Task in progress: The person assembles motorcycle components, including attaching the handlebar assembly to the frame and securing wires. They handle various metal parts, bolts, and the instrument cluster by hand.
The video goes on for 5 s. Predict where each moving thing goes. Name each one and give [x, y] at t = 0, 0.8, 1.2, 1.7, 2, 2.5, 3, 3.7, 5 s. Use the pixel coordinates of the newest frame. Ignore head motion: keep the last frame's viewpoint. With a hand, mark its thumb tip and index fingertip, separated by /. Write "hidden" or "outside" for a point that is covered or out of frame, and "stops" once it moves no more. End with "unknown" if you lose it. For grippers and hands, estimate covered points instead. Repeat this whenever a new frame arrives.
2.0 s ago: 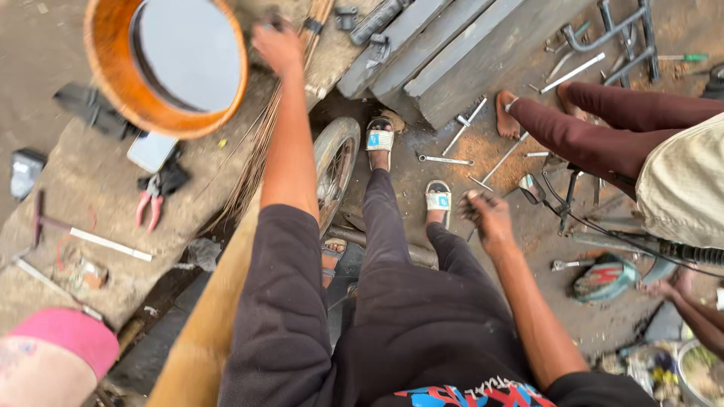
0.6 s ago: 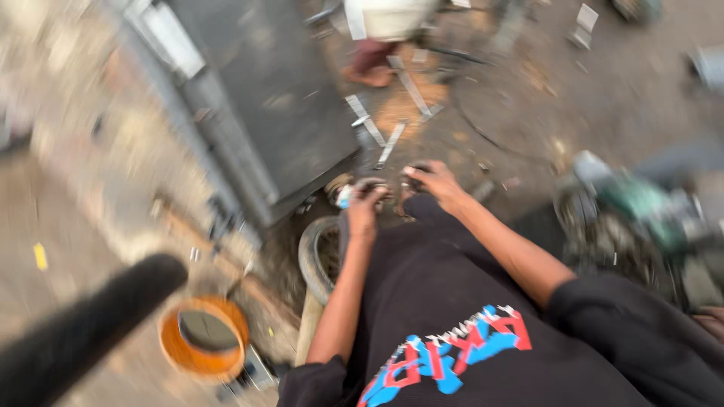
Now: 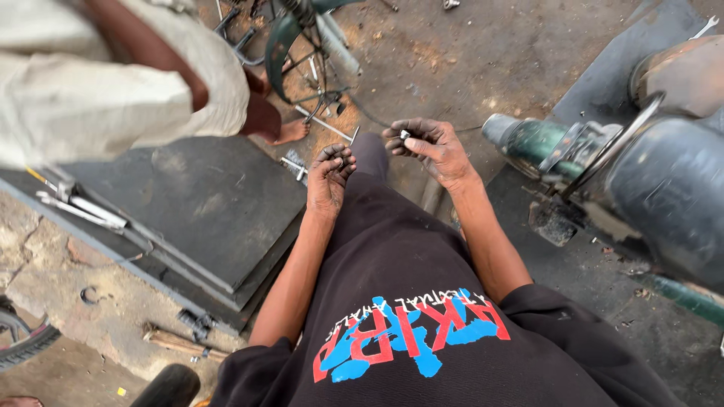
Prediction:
steel bolt with small fasteners: [403, 136] outside outside outside outside outside outside outside outside
small metal nut: [338, 164] outside outside hidden hidden hidden hidden hidden hidden
left hand: [337, 161]/[339, 147] outside outside outside outside outside outside outside outside
right hand: [408, 140]/[395, 125] outside outside outside outside outside outside outside outside

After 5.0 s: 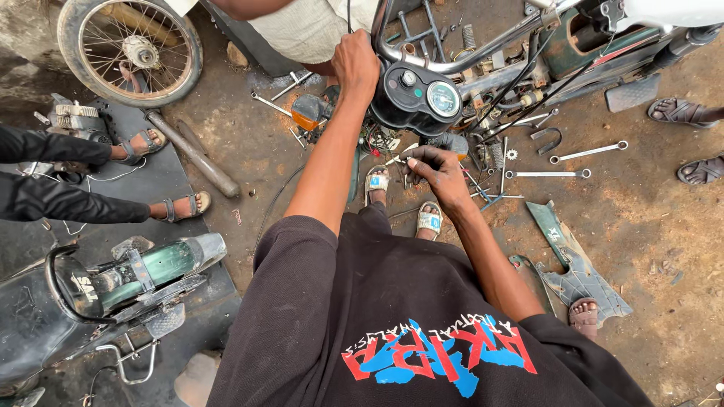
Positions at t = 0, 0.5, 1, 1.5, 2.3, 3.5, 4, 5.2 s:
steel bolt with small fasteners: [408, 161] [412, 155] [413, 165] [416, 173] [400, 183] [418, 176] [416, 117] [405, 17]
long black control cable: [292, 177] [345, 37] [364, 55] [321, 185] [308, 73] stops
left hand: [367, 52]/[362, 47] [368, 64]/[366, 53] [368, 46]/[368, 56] [329, 174]/[324, 182] [314, 151]/[310, 152] [390, 152]/[392, 145] [360, 66]/[366, 52] [387, 62]/[366, 37]
right hand: [410, 163]/[404, 160] [415, 157]/[408, 153] [415, 165]/[408, 161] [416, 174]/[409, 171] [403, 185]/[396, 179] [425, 156]/[414, 159] [417, 111]/[408, 123] [412, 17]/[413, 30]

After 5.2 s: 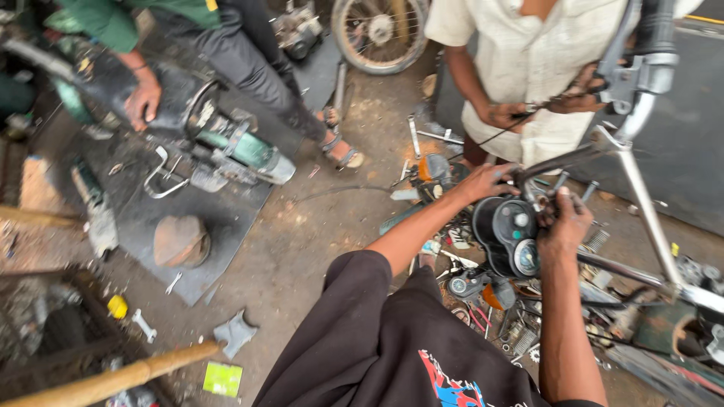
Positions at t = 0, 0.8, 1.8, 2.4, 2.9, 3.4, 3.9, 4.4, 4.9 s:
left hand: [517, 195]/[522, 166] [515, 193]/[517, 171] [521, 193]/[520, 168] [517, 198]/[519, 171] [516, 194]/[517, 178] [514, 192]/[516, 182] [509, 198]/[514, 183] [508, 194]/[513, 178] [508, 195]/[512, 176]

